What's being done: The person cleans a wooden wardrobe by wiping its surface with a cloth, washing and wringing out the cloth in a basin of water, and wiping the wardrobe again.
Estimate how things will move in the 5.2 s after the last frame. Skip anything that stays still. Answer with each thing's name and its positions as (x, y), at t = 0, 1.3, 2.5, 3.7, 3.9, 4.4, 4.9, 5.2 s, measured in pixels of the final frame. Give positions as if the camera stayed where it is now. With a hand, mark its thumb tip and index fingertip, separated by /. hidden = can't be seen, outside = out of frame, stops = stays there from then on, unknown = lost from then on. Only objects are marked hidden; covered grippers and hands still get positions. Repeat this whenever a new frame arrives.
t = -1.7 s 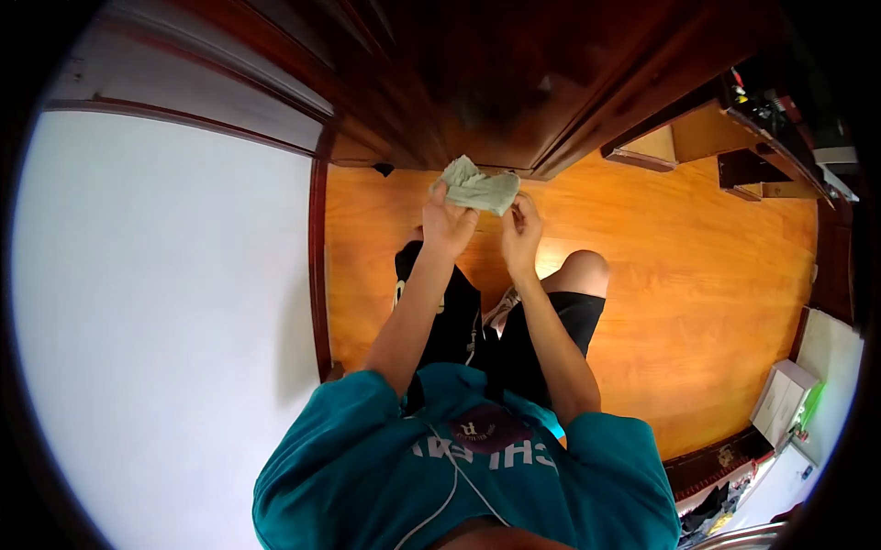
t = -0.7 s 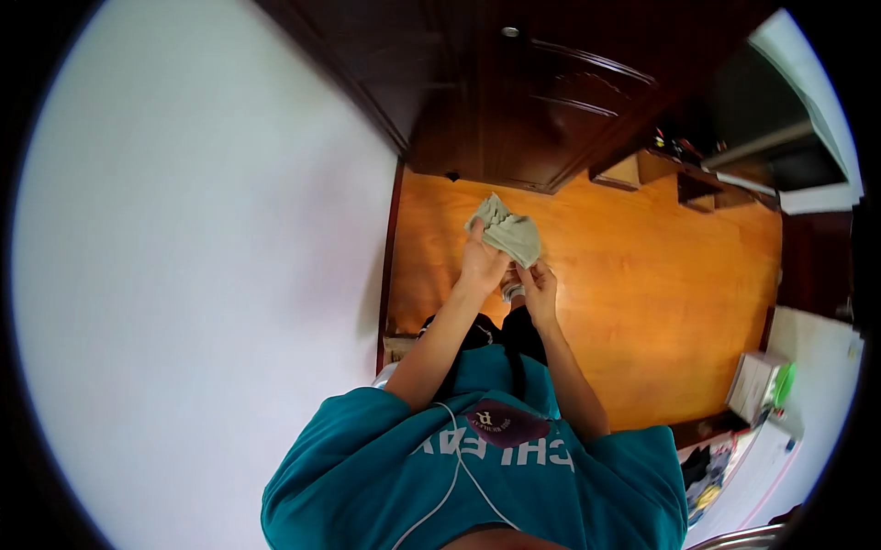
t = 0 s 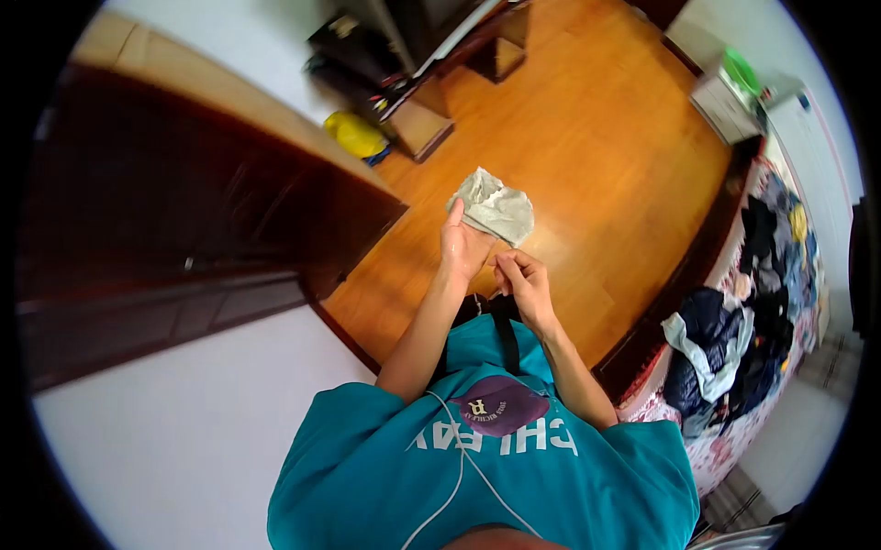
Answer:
light grey cloth: (494, 208) (709, 73) (752, 42) (742, 67) (737, 73) (738, 82) (737, 76) (737, 69)
left hand: (460, 198)/(489, 186) (698, 54)/(711, 64) (747, 30)/(753, 37) (740, 59)/(737, 61) (736, 65)/(733, 66) stops

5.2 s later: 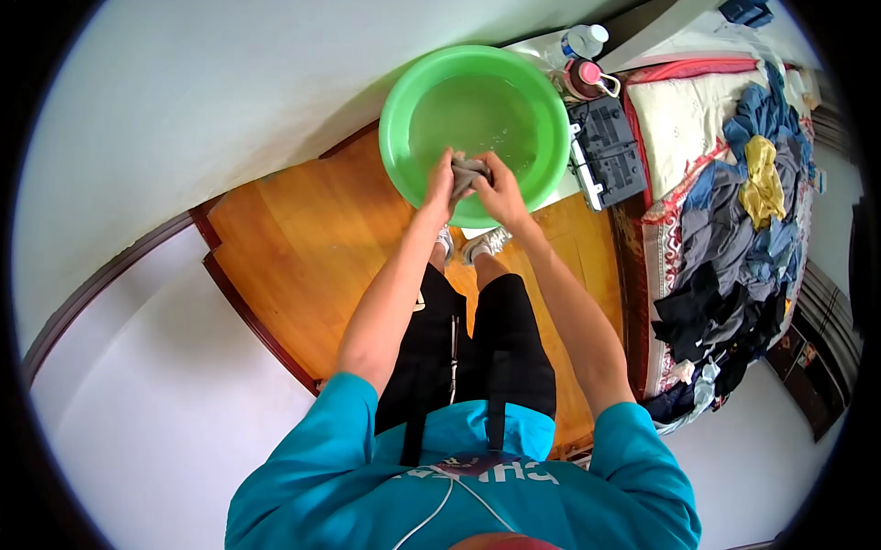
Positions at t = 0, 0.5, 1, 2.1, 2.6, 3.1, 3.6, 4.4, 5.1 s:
light grey cloth: (468, 173) (471, 146) (474, 140) (478, 143) (473, 155) (464, 155) (465, 143) (472, 135) (462, 148)
left hand: (450, 151)/(467, 157) (458, 134)/(475, 144) (461, 122)/(475, 140) (431, 153)/(416, 145) (445, 168)/(442, 157) (445, 159)/(444, 157) (457, 134)/(474, 138) (461, 136)/(473, 148) (443, 153)/(437, 149)
right hand: (477, 179)/(473, 162) (477, 153)/(489, 160) (484, 141)/(488, 155) (519, 159)/(536, 142) (471, 171)/(474, 152) (480, 164)/(480, 159) (477, 143)/(485, 149) (481, 145)/(486, 156) (473, 174)/(477, 163)

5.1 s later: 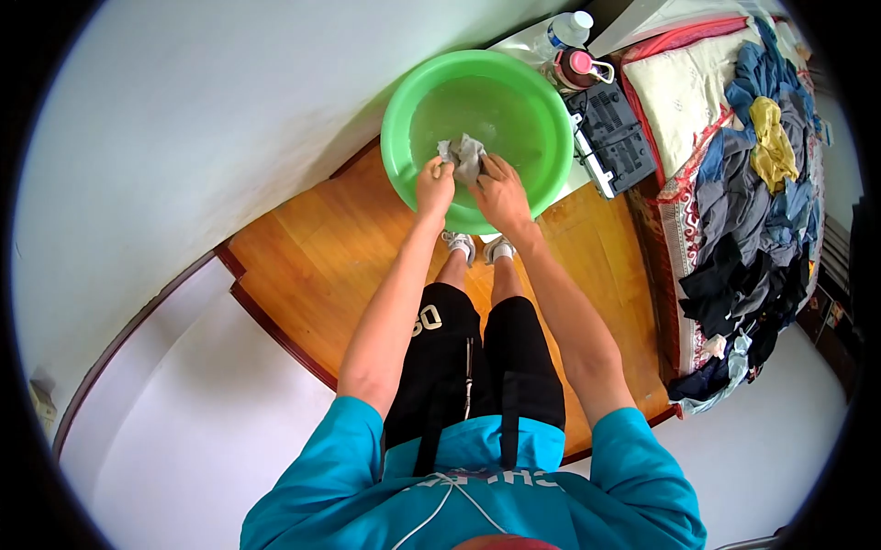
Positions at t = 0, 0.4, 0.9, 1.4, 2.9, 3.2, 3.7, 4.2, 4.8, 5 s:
light grey cloth: (465, 157) (462, 168) (470, 159) (467, 169) (474, 163) (463, 165) (481, 182) (463, 181) (481, 158) (483, 156)
left hand: (447, 164)/(442, 159) (442, 176)/(444, 171) (446, 177)/(445, 173) (457, 145)/(476, 157) (438, 161)/(434, 156) (448, 171)/(447, 168) (455, 173)/(460, 173) (449, 161)/(467, 165) (464, 146)/(480, 151) (465, 144)/(480, 149)
right hand: (480, 181)/(482, 170) (480, 184)/(470, 171) (495, 178)/(481, 162) (475, 163)/(478, 154) (523, 158)/(530, 161) (471, 186)/(469, 162) (485, 196)/(481, 183) (470, 188)/(470, 173) (470, 151)/(484, 149) (471, 147)/(484, 151)

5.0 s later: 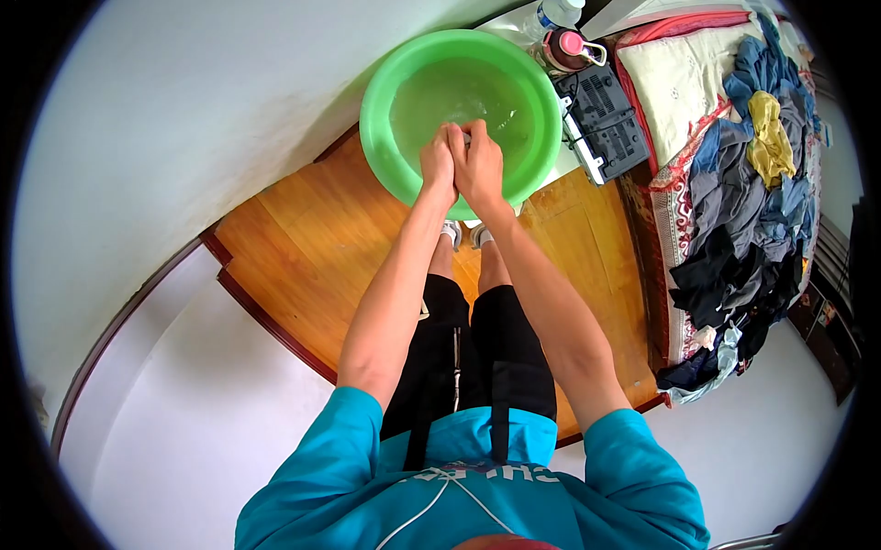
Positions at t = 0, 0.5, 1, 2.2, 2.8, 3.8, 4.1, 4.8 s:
light grey cloth: (465, 139) (466, 137) (466, 135) (485, 150) hidden (614, 417) (599, 473) (546, 497)
left hand: (447, 127)/(463, 132) (451, 132)/(455, 145) (447, 129)/(468, 136) (457, 129)/(489, 145) (474, 124)/(496, 161) (638, 406)/(631, 398) (615, 465)/(610, 459) (563, 498)/(561, 487)
right hand: (452, 130)/(466, 134) (463, 132)/(470, 144) (480, 158)/(487, 133) (478, 161)/(494, 169) (501, 144)/(504, 159) (631, 432)/(624, 418) (603, 490)/(602, 478) (547, 511)/(541, 500)

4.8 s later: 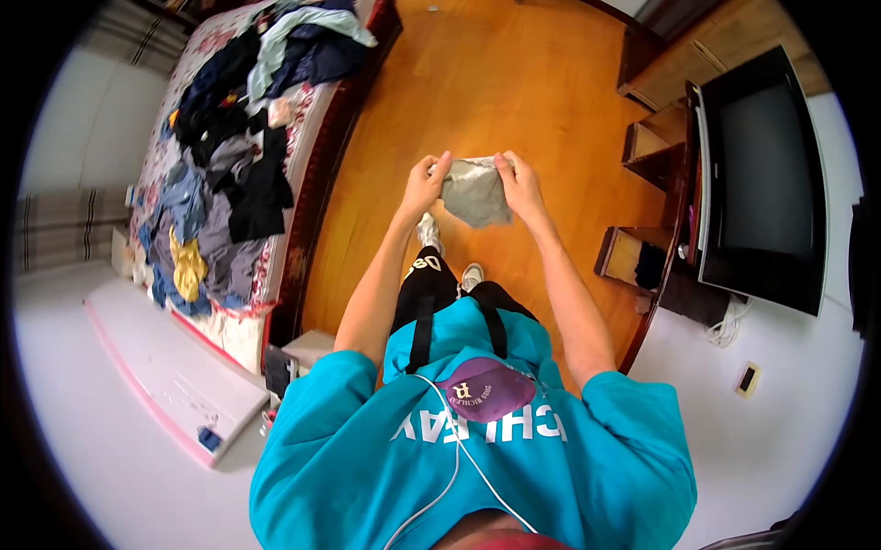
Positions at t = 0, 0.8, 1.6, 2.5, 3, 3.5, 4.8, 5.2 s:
light grey cloth: (475, 190) (515, 60) outside outside outside outside hidden hidden
left hand: (453, 158)/(450, 172) (501, 37)/(501, 39) outside outside outside outside unknown
right hand: (499, 155)/(500, 169) (524, 79)/(534, 68) (599, 4)/(602, 6) outside outside outside unknown

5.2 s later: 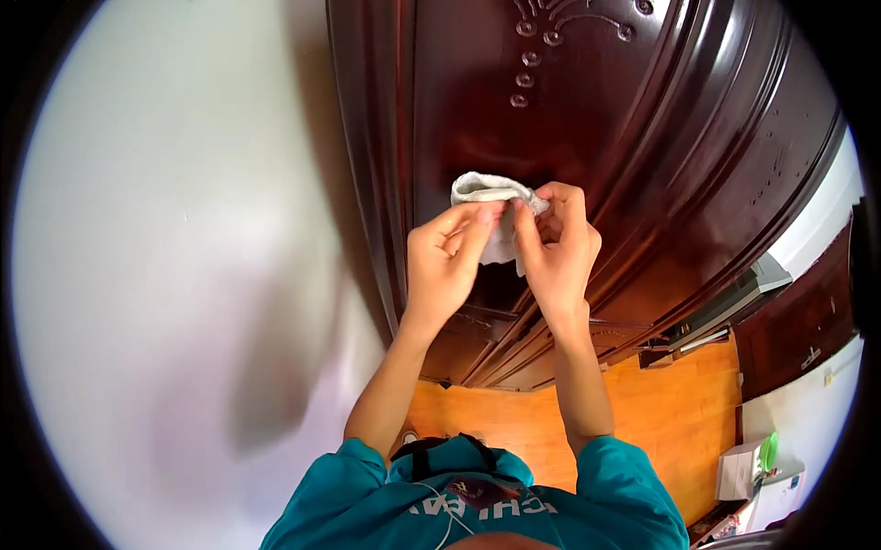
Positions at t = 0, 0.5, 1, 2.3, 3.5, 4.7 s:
light grey cloth: (496, 209) (507, 172) (559, 52) (596, 139) (661, 163) (493, 117)
left hand: (487, 211)/(503, 209) (521, 198)/(518, 150) (581, 86)/(592, 35) (612, 159)/(610, 119) (674, 188)/(681, 153) (512, 140)/(495, 100)
right hand: (523, 201)/(542, 195) (520, 243)/(521, 222) (578, 119)/(595, 70) (607, 210)/(613, 160) (677, 235)/(688, 182) (507, 185)/(512, 133)

